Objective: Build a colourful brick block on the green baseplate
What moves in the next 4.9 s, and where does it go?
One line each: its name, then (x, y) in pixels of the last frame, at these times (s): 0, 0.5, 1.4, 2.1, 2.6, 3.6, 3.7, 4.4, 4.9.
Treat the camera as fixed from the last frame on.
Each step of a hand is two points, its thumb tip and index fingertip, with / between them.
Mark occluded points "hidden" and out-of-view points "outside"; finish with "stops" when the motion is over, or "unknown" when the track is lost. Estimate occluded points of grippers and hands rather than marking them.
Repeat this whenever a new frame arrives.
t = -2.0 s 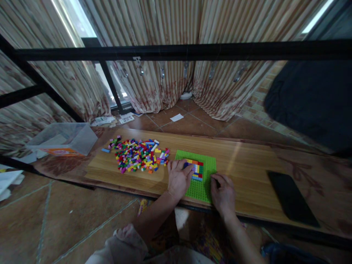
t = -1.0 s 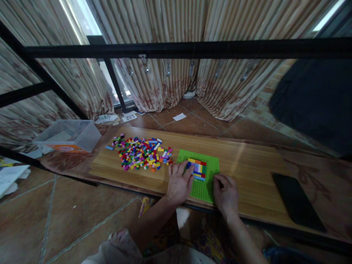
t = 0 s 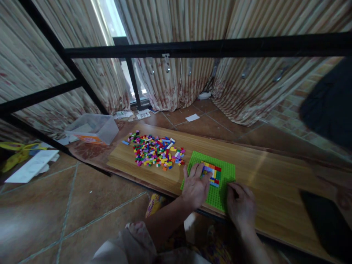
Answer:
left hand: (209, 182)/(213, 174) (176, 170)/(179, 162) (172, 162)/(174, 158) (200, 172)/(202, 171) (207, 173)/(210, 170) (205, 174)/(208, 174) (204, 175)/(208, 174) (204, 180)/(208, 171) (197, 188)/(199, 172)

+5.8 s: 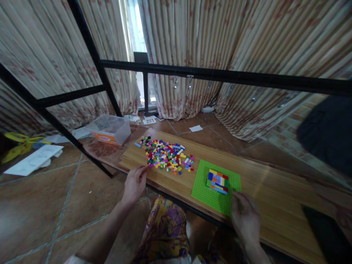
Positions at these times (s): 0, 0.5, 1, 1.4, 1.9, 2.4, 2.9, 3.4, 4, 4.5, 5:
yellow brick: hidden hidden hidden hidden hidden hidden hidden hidden (185, 160) (197, 176) (204, 188)
small yellow brick: hidden hidden hidden hidden hidden hidden hidden hidden (187, 162) (200, 179) (206, 193)
small magenta brick: hidden hidden hidden hidden hidden hidden hidden hidden hidden (202, 176) (211, 194)
left hand: (145, 174)/(148, 169) (137, 151)/(137, 146) (138, 151)/(138, 148) (138, 151)/(138, 149) (138, 152)/(139, 149) (139, 153)/(139, 149) (139, 152)/(139, 149) (138, 152)/(139, 149) (138, 152)/(139, 149) (165, 170)/(164, 164) (206, 192)/(208, 191)
right hand: (234, 198)/(232, 194) (202, 203)/(198, 198) (181, 175)/(180, 171) (186, 169)/(186, 165) (182, 148)/(183, 145) (173, 152)/(172, 149) (179, 166)/(176, 166) (185, 157)/(186, 156) (187, 161)/(188, 163) (201, 182)/(201, 182) (205, 198)/(204, 201)

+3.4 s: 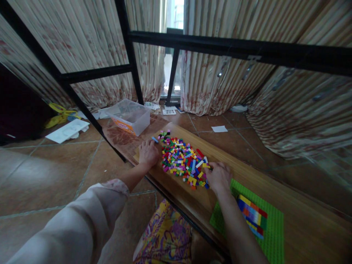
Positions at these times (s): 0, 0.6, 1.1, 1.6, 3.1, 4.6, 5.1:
yellow brick: hidden (208, 172) (227, 204) (241, 233) (213, 210) (235, 235) (245, 254)
small yellow brick: hidden (211, 176) (230, 210) (242, 242) (211, 216) (234, 243) (245, 263)
small magenta brick: hidden hidden (236, 210) (252, 250) (265, 230) stops
left hand: (155, 147)/(155, 143) (155, 147)/(156, 143) (184, 182)/(183, 173) (247, 245)/(247, 241) (216, 213)/(209, 213) (239, 239)/(232, 241) (252, 260)/outside
right hand: (208, 166)/(208, 165) (213, 175)/(212, 175) (232, 216)/(231, 213) (239, 248)/(236, 249) (270, 232)/(262, 228) (257, 252)/(245, 240) (252, 260)/(244, 251)

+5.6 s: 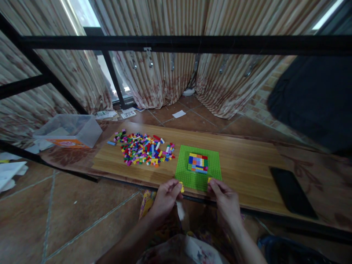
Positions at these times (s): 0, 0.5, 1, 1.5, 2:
small yellow brick: (210, 180) (207, 169) stops
right hand: (210, 181)/(209, 180) (209, 170)/(207, 170) (207, 170)/(204, 172) stops

